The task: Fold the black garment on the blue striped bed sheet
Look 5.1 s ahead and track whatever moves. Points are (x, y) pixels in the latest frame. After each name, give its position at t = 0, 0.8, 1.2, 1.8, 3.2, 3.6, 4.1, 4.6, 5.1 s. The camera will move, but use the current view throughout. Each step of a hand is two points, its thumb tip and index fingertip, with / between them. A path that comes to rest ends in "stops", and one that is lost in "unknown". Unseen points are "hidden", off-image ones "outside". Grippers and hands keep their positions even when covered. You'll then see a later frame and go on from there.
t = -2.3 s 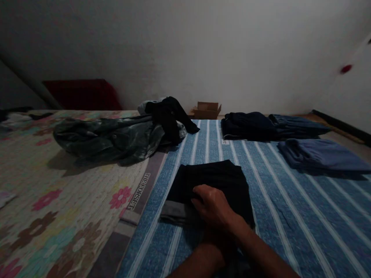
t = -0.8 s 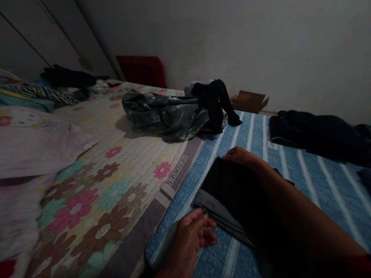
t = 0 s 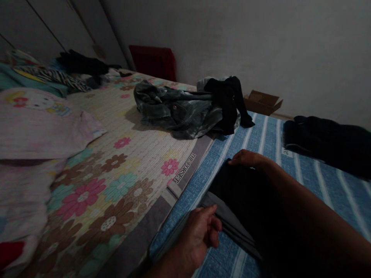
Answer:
folded black garment: (252, 207) (249, 207) (250, 210) (256, 208) (250, 206) (246, 202) stops
left hand: (215, 205)/(215, 217) (212, 206)/(207, 216) (215, 214)/(218, 219) (216, 214)/(222, 211) (196, 203)/(203, 202) (196, 203)/(202, 206) stops
right hand: (228, 164)/(236, 168) (224, 160)/(232, 163) (224, 160)/(234, 163) (233, 157)/(234, 160) (230, 157)/(233, 160) (229, 160)/(231, 161) (227, 160)/(231, 163) (228, 161)/(235, 161) (230, 162)/(234, 162)

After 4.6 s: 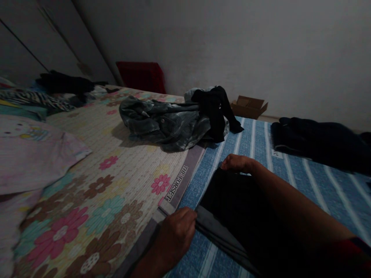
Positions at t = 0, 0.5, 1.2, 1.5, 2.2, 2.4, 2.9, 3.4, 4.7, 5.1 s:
folded black garment: (243, 214) (245, 213) (248, 215) (248, 216) (248, 216) (247, 216) (248, 217) (249, 217) (257, 218) (253, 213)
left hand: (191, 220)/(196, 229) (193, 220)/(198, 227) (199, 222)/(202, 221) (198, 219)/(203, 220) (194, 223)/(198, 232) (194, 227)/(200, 218) (193, 226)/(202, 215) (192, 226)/(201, 216) (216, 204)/(217, 202) (226, 189)/(216, 183)
right hand: (222, 171)/(229, 170) (224, 172)/(228, 172) (225, 171)/(228, 172) (222, 171)/(227, 172) (223, 169)/(227, 171) (220, 168)/(228, 170) (221, 170)/(228, 171) (221, 170)/(228, 171) (242, 165)/(242, 169) (293, 209)/(288, 212)

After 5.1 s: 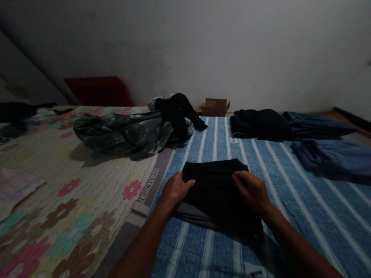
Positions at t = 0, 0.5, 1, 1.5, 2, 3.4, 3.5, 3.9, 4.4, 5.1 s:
folded black garment: (217, 193) (219, 189) (222, 191) (225, 185) (225, 182) (216, 193) (216, 193) (216, 189) stops
left hand: (193, 180)/(185, 178) (200, 182)/(191, 177) (202, 178)/(198, 175) (211, 164)/(206, 159) (217, 160)/(212, 155) (193, 178)/(182, 168) (193, 180)/(184, 165) (189, 180)/(186, 165) (190, 179)/(194, 170) (195, 173)/(198, 166)
right hand: (235, 178)/(234, 182) (237, 220)/(228, 224) (203, 242)/(198, 226) (219, 235)/(212, 215) (217, 235)/(205, 217) (221, 242)/(216, 221) (221, 243)/(216, 222) (216, 241)/(215, 221) (227, 242)/(221, 230) (218, 245)/(214, 213)

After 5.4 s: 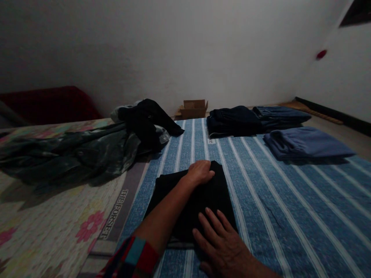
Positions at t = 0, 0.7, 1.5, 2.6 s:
left hand: (213, 174)/(210, 172) (217, 170)/(218, 171) (222, 162)/(224, 158) (235, 166)/(227, 163)
right hand: (201, 271)/(192, 233) (201, 272)/(190, 238) (203, 268)/(191, 236) (204, 262)/(192, 237)

